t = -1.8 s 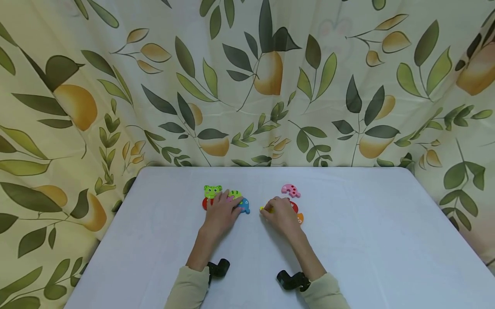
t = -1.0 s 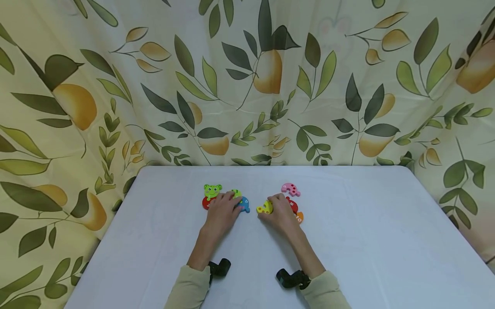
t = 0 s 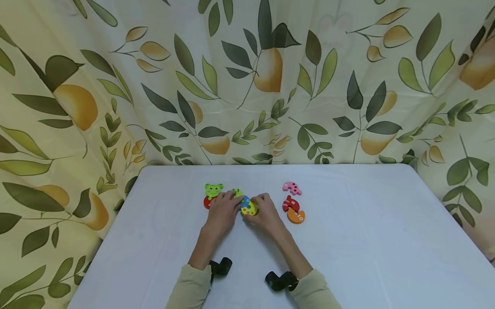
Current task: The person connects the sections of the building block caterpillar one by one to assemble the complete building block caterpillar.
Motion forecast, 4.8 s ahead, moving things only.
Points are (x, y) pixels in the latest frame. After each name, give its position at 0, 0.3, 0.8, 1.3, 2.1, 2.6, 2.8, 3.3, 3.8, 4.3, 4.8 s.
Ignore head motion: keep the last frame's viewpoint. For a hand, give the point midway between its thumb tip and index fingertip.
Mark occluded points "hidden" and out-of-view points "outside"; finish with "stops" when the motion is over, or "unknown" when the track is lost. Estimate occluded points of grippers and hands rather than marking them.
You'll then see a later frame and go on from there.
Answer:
red caterpillar segment: (291, 204) (291, 204) (291, 204) (291, 204) (290, 203) (290, 203) (287, 202) (286, 202) (286, 201) (273, 198) (258, 199)
right hand: (255, 208) (255, 208) (255, 209) (255, 208) (278, 201) (297, 205) (295, 204) (292, 203) (291, 203) (277, 199) (263, 201)

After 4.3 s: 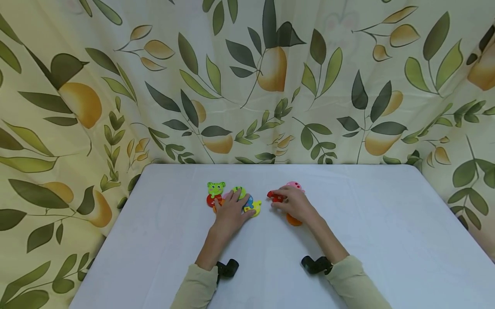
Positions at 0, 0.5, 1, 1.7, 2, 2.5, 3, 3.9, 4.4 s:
red caterpillar segment: (275, 197) (260, 199) stops
right hand: (280, 199) (266, 201) (266, 203) (266, 202) (266, 203) (270, 202) (296, 191) stops

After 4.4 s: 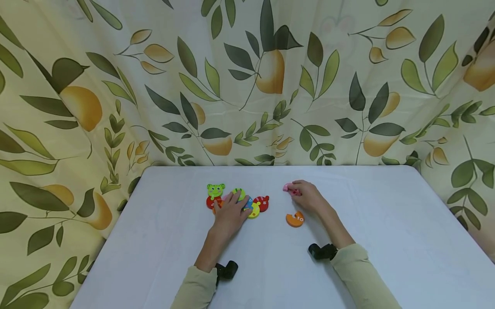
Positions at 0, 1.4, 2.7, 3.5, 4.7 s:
pink caterpillar segment: (292, 189) (271, 196) stops
orange caterpillar tail segment: (295, 220) (295, 220) (295, 218) (290, 210) (278, 205)
right hand: (298, 191) (276, 198) (298, 220) (293, 209) (282, 203)

